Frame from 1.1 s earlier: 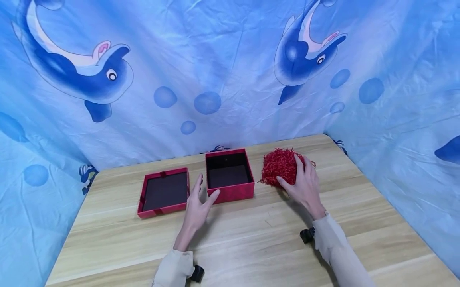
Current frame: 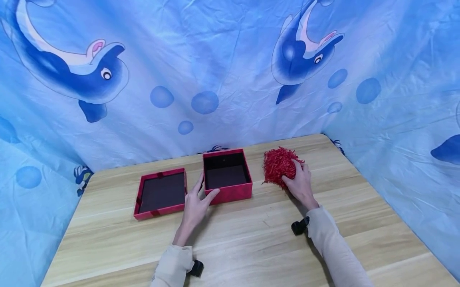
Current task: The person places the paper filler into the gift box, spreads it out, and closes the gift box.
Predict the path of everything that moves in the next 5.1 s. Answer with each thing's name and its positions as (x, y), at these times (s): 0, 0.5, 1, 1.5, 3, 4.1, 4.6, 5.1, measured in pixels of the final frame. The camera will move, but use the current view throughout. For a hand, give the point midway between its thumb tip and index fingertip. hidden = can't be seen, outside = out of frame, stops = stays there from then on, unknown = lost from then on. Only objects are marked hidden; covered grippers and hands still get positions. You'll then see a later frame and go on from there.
red shredded paper filler: (281, 166) (280, 161) (267, 154) (250, 152) (220, 165) (224, 170) stops
right hand: (285, 168) (285, 165) (272, 156) (255, 154) (215, 169) (217, 185) (223, 182) (214, 187)

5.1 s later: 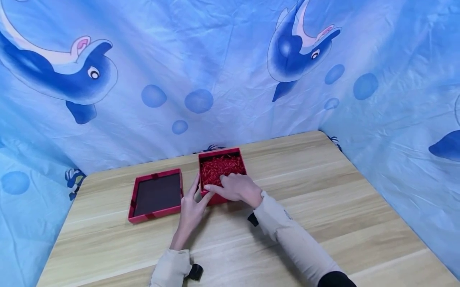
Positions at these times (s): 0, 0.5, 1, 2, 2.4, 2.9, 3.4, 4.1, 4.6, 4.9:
left hand: (201, 183) (201, 182) (202, 182) (201, 182) (201, 182) (190, 193) (145, 209) (129, 210) stops
right hand: (210, 188) (212, 175) (215, 173) (209, 178) (210, 173) (218, 192) (207, 202) (185, 208) (176, 201) (172, 198)

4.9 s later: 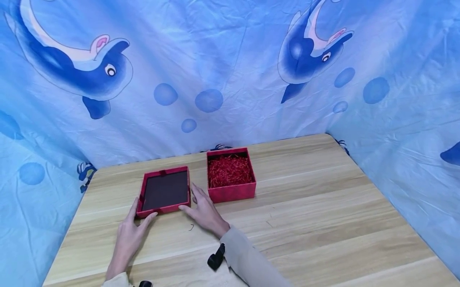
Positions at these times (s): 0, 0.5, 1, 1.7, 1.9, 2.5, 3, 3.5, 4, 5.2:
red gift box lid with ribbon bow: (165, 191) (165, 191) (165, 183) (167, 177) (171, 175) (194, 169) (210, 164) (224, 162) (229, 162) (230, 155)
left hand: (139, 206) (139, 205) (138, 200) (138, 195) (142, 193) (167, 187) (186, 181) (200, 177) (205, 176) (202, 166)
right hand: (180, 194) (179, 195) (182, 191) (184, 185) (188, 183) (212, 178) (229, 174) (242, 171) (246, 170) (250, 159)

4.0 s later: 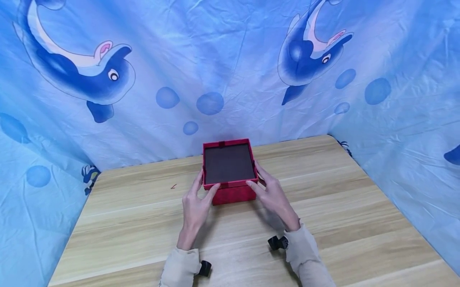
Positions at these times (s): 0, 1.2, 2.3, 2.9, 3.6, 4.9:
left hand: (206, 178) (202, 168) (200, 170) (205, 173) (208, 177) (210, 184)
right hand: (247, 172) (251, 161) (249, 162) (249, 170) (249, 174) (248, 181)

